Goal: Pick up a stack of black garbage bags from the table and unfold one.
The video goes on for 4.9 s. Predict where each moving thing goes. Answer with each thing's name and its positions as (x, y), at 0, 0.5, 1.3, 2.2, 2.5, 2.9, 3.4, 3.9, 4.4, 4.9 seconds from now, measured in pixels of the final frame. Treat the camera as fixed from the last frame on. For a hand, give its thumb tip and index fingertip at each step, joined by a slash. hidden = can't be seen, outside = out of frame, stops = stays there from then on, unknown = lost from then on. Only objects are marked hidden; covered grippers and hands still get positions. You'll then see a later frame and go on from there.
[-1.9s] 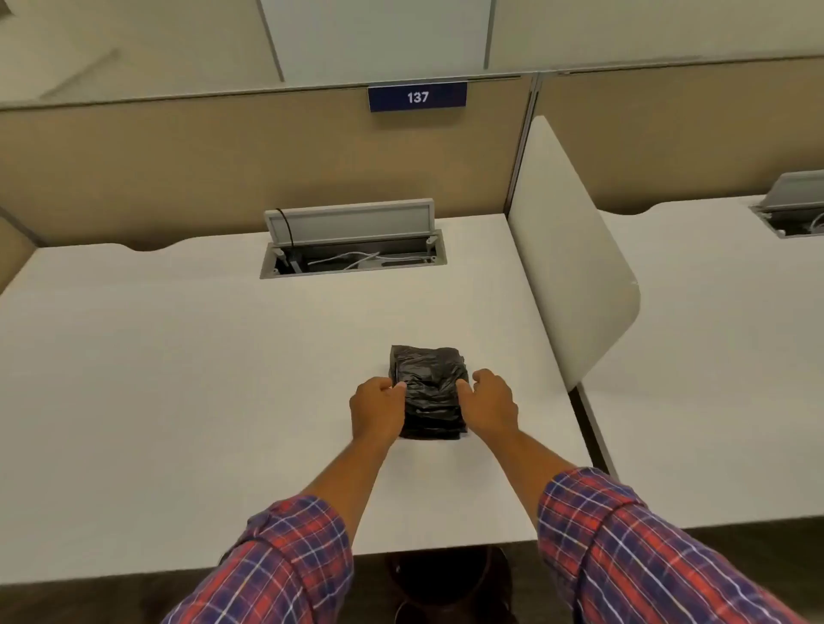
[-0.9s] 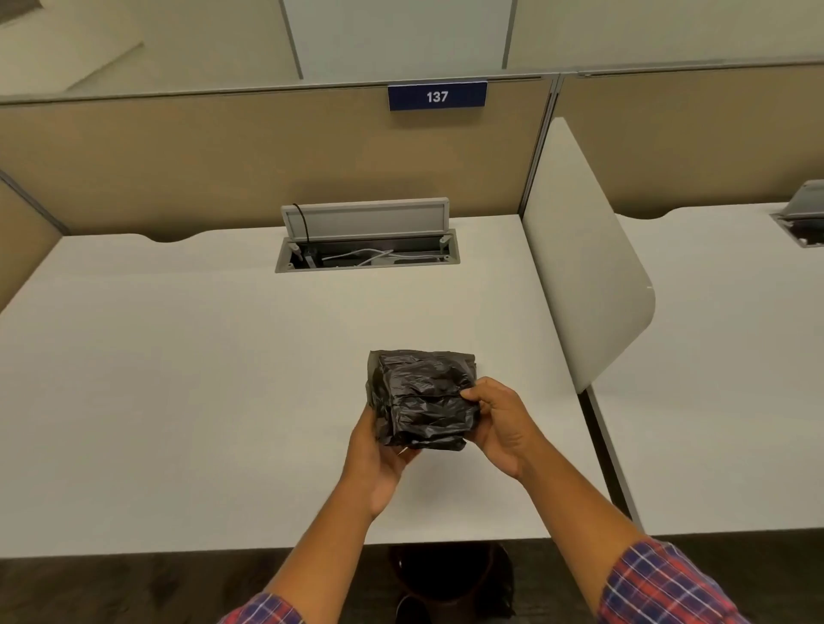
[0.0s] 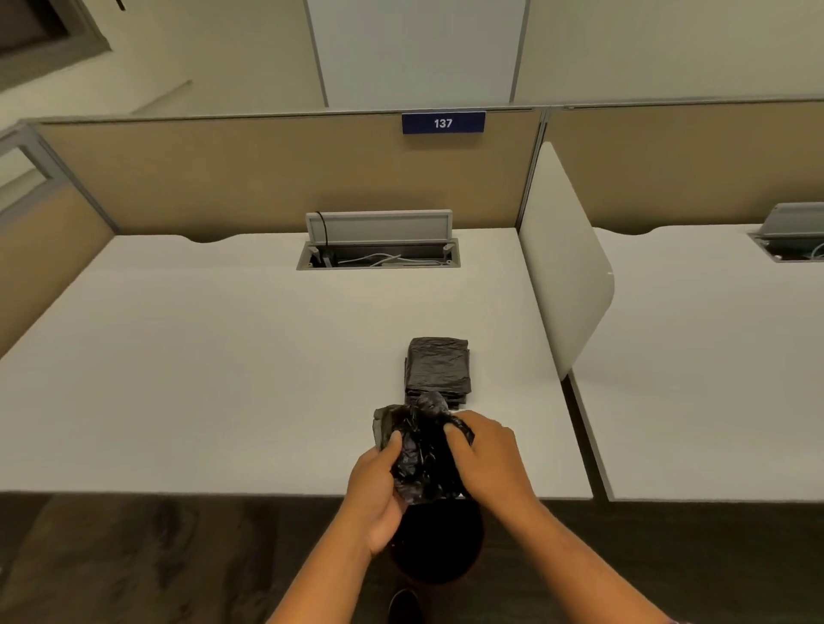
black garbage bag: (424, 450) (461, 494) (443, 515) (450, 505) (442, 521) (454, 538) (448, 539) (432, 514) (400, 526) (425, 561)
left hand: (400, 436)/(419, 436) (392, 497)/(411, 489) (372, 504)/(388, 498) (434, 512)/(421, 487) (371, 510)/(372, 504) (393, 492)/(392, 494) (391, 503)/(398, 508) (338, 477)/(352, 476) (344, 456)/(354, 459) (429, 500)/(424, 491)
right hand: (457, 422)/(449, 433) (551, 458)/(551, 447) (528, 470)/(518, 470) (470, 467)/(445, 471) (488, 454)/(469, 461) (460, 465)/(462, 477) (459, 469)/(467, 479) (497, 461)/(524, 448) (435, 468)/(437, 471) (410, 470)/(409, 509)

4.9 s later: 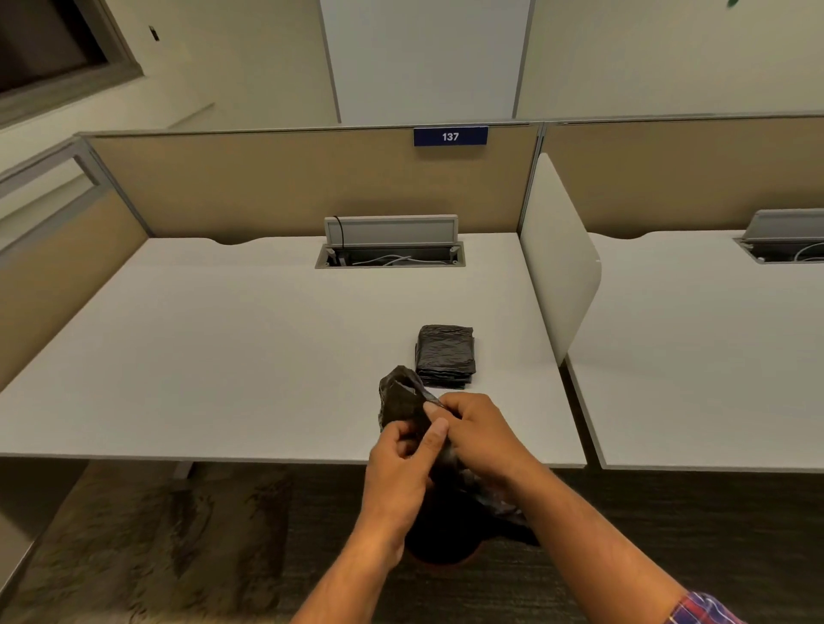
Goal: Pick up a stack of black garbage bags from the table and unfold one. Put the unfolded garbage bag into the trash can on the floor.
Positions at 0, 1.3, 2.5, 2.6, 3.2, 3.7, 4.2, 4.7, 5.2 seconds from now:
black garbage bag: (438, 470) (478, 467) (424, 489) (426, 494) (422, 530) (426, 547) (422, 585) (435, 550) (445, 528)
round red trash can: (444, 543) (444, 543) (444, 543) (444, 543) (444, 543) (444, 543) (444, 543) (444, 543) (439, 515)
left hand: (441, 424)/(436, 424) (325, 455)/(333, 426) (298, 463)/(309, 457) (277, 461)/(292, 451) (384, 430)/(396, 426) (311, 495)/(324, 472) (320, 569)/(331, 557) (356, 511)/(365, 495) (361, 537)/(369, 520)
right hand: (425, 402)/(424, 431) (560, 377)/(553, 390) (467, 398)/(445, 380) (480, 392)/(458, 375) (414, 446)/(409, 392) (487, 457)/(473, 442) (522, 565)/(506, 543) (526, 527)/(523, 503) (527, 547)/(524, 526)

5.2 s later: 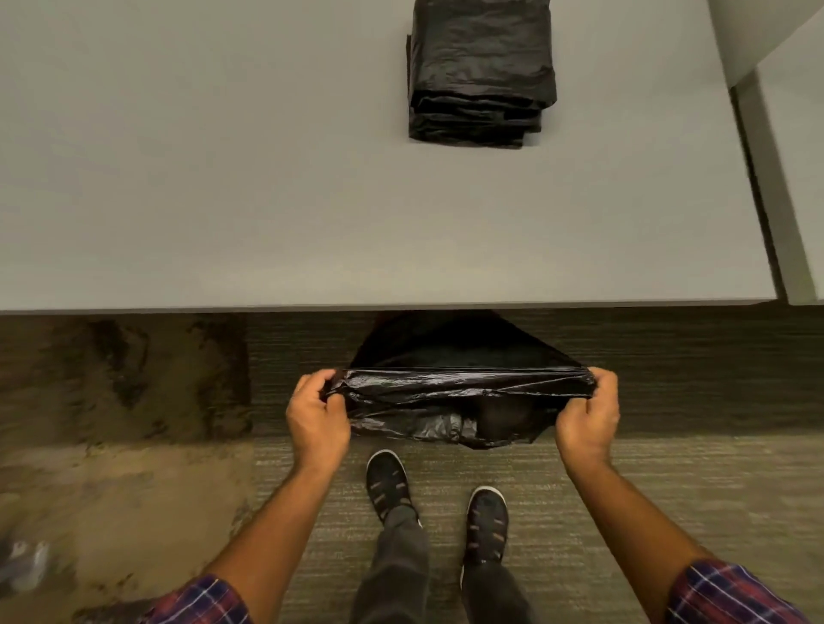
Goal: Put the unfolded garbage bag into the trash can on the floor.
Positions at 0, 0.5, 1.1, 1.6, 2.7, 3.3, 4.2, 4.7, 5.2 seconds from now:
black garbage bag: (458, 383) (450, 371) (443, 385) (454, 416) (447, 381) (446, 395) stops
round red trash can: (441, 339) (438, 341) (441, 372) (450, 401) stops
left hand: (328, 401)/(338, 376) (377, 359)/(387, 361) (378, 382)/(387, 380) (386, 401)/(386, 393) (377, 357)/(381, 373) (385, 417)/(377, 417) (384, 441)/(396, 439) (389, 458)/(389, 451) (371, 418)/(372, 408)
right hand: (581, 403)/(578, 376) (526, 364)/(516, 363) (508, 380)/(496, 383) (521, 401)/(522, 391) (518, 360)/(507, 375) (513, 404)/(515, 414) (513, 432)/(498, 420) (500, 461)/(499, 447) (522, 404)/(516, 403)

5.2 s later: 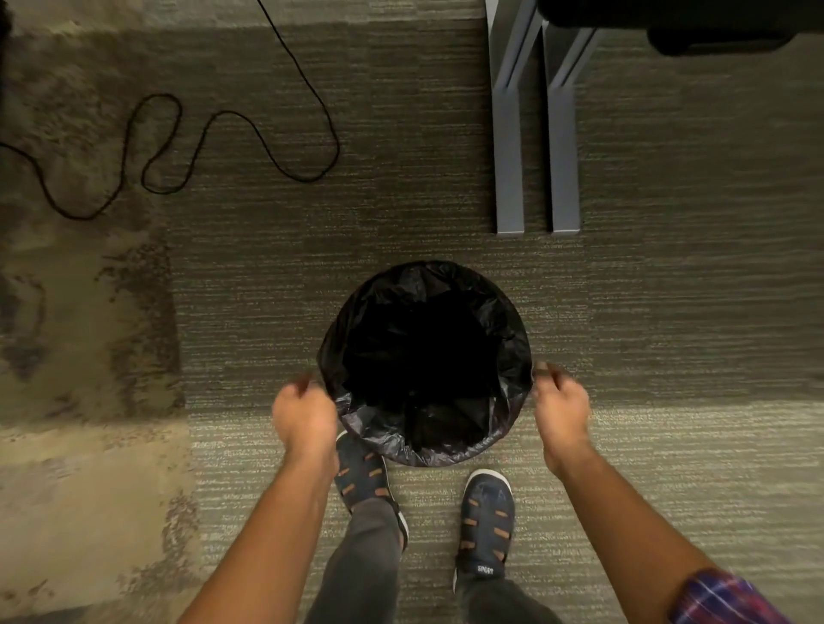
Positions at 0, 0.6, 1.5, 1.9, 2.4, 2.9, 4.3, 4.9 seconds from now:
black garbage bag: (426, 363) (433, 365) (434, 358) (436, 370) (434, 365) (435, 366) (432, 357) (414, 251)
round red trash can: (427, 365) (432, 367) (434, 366) (434, 366) (434, 366) (434, 366) (432, 359) (415, 255)
left hand: (313, 390)/(315, 376) (332, 354)/(351, 355) (350, 299)/(352, 301) (405, 401)/(398, 352) (421, 404)/(410, 346) (415, 411)/(402, 347) (346, 406)/(352, 403) (333, 287)/(339, 287)
right hand: (540, 367)/(529, 365) (527, 386)/(516, 375) (492, 287)/(491, 272) (427, 341)/(421, 337) (426, 398)/(427, 366) (426, 338)/(422, 328) (519, 391)/(524, 397) (500, 275)/(497, 276)

